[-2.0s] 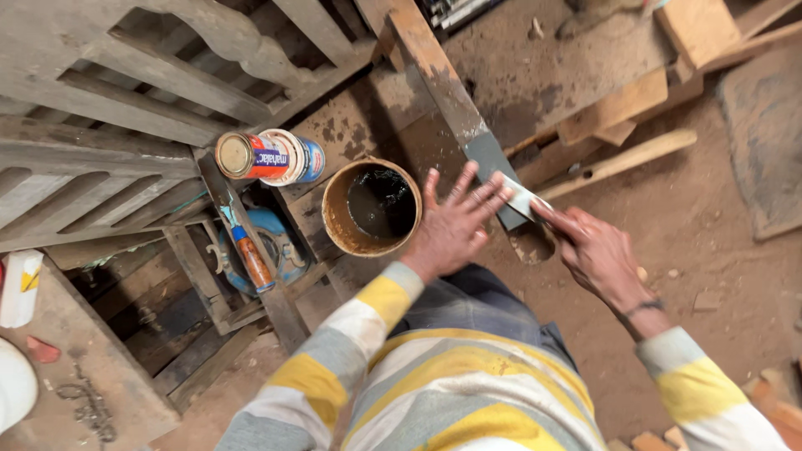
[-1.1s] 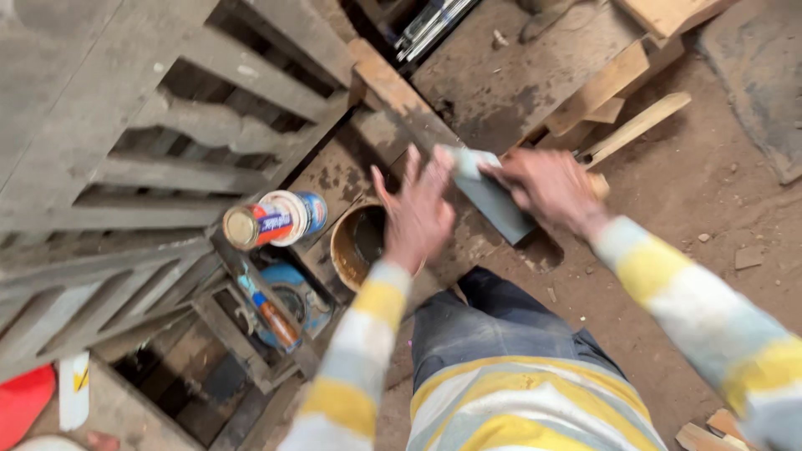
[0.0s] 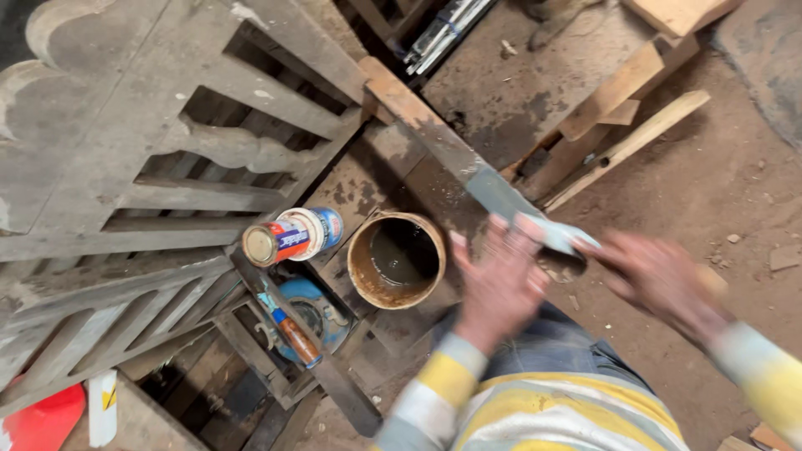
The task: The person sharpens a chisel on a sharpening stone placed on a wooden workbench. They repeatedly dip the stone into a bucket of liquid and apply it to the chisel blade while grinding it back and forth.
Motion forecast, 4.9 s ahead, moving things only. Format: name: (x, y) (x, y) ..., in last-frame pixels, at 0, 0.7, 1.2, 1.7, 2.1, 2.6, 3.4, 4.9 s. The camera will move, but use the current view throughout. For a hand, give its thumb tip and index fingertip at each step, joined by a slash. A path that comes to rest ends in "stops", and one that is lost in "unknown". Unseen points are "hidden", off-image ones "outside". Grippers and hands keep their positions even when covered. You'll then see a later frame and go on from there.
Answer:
wide-bladed chisel with wooden handle and blue collar: (614, 252) (559, 190) (562, 200) (559, 196) (605, 253) (600, 249) (513, 189) (454, 131)
left hand: (536, 271)/(533, 226) (487, 216)/(481, 186) (499, 214)/(491, 176) (500, 214)/(486, 175) (540, 266)/(527, 223) (534, 264)/(516, 217) (463, 215)/(442, 175) (411, 161)/(390, 123)
right hand: (602, 267)/(570, 241) (552, 208)/(525, 185) (555, 215)/(532, 195) (551, 213)/(528, 192) (599, 275)/(567, 239) (585, 259)/(553, 232) (515, 205)/(484, 184) (463, 145)/(447, 134)

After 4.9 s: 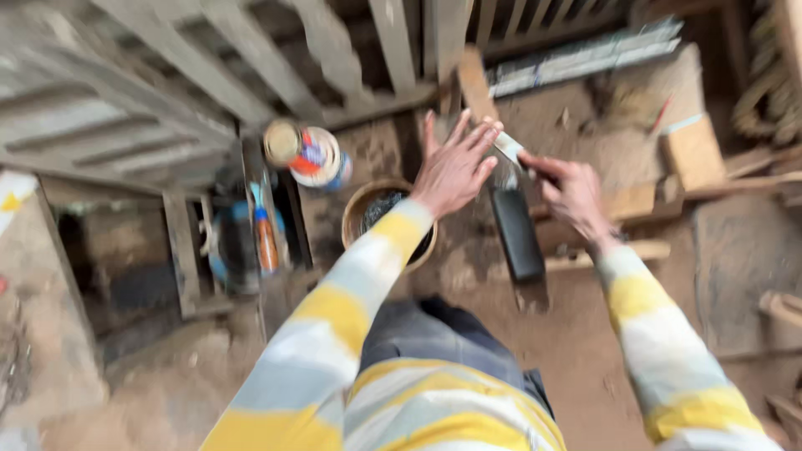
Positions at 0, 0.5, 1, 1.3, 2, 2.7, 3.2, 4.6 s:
wide-bladed chisel with wooden handle and blue collar: (539, 168) (547, 318) (549, 315) (575, 302) (593, 324) (586, 279) (589, 271) (604, 317)
left hand: (497, 169)/(496, 132) (522, 257)/(528, 229) (505, 250)/(512, 250) (512, 269)/(519, 238) (527, 315)/(534, 275) (521, 275)/(526, 238) (534, 265)/(533, 230) (555, 311)/(551, 264)
right hand: (536, 184)/(526, 168) (557, 308)/(532, 297) (535, 330)/(549, 281) (564, 312)/(559, 280) (585, 338)/(563, 300) (572, 295)/(557, 265) (576, 288)/(561, 260) (581, 337)/(569, 296)

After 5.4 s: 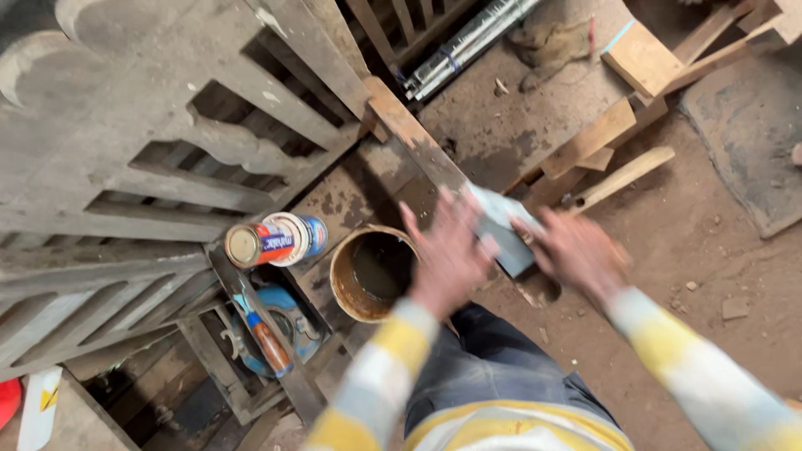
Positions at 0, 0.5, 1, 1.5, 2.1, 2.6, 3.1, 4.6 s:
wide-bladed chisel with wooden handle and blue collar: (546, 231) (532, 212) (529, 207) (513, 197) (497, 206) (460, 294) (437, 304) (413, 260)
left hand: (492, 242)/(475, 199) (481, 224)/(460, 182) (478, 224)/(454, 182) (456, 211)/(442, 177) (416, 190)/(385, 155) (403, 245)/(407, 221) (382, 261)/(369, 237) (389, 235)/(397, 246)
right hand: (540, 251)/(513, 220) (531, 234)/(499, 204) (521, 223)/(495, 199) (520, 221)/(489, 194) (499, 198)/(478, 194) (471, 278)/(452, 281) (444, 289)/(432, 293) (392, 259)/(386, 267)

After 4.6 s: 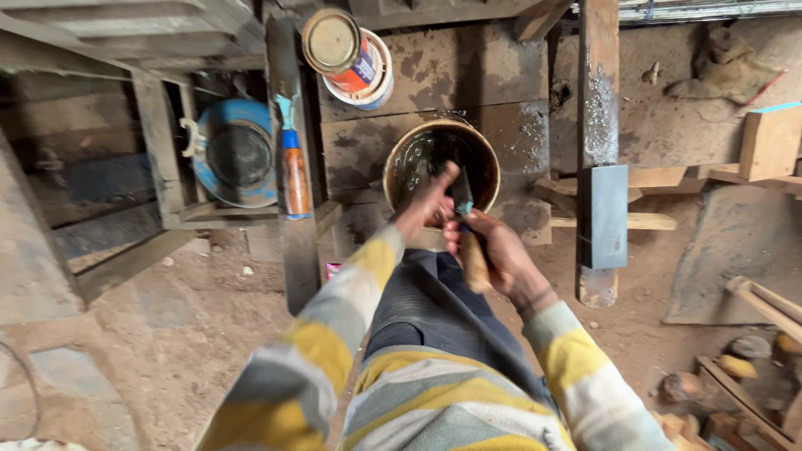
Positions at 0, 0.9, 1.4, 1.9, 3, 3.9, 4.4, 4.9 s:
wide-bladed chisel with wooden handle and blue collar: (466, 222) (422, 203) (453, 230) (653, 332) (661, 331) (666, 368) (662, 350) (670, 346)
left hand: (448, 174)/(442, 188) (432, 190)/(442, 189) (474, 214)/(453, 178) (674, 299)/(691, 259) (640, 306)/(661, 262) (654, 337)/(660, 288) (650, 322)/(655, 269) (655, 313)/(664, 271)
right hand: (467, 215)/(452, 216) (456, 179)/(439, 179) (542, 234)/(522, 224) (639, 385)/(642, 313) (695, 361)/(662, 328) (700, 390)/(663, 354) (695, 375)/(663, 335) (699, 365)/(662, 339)

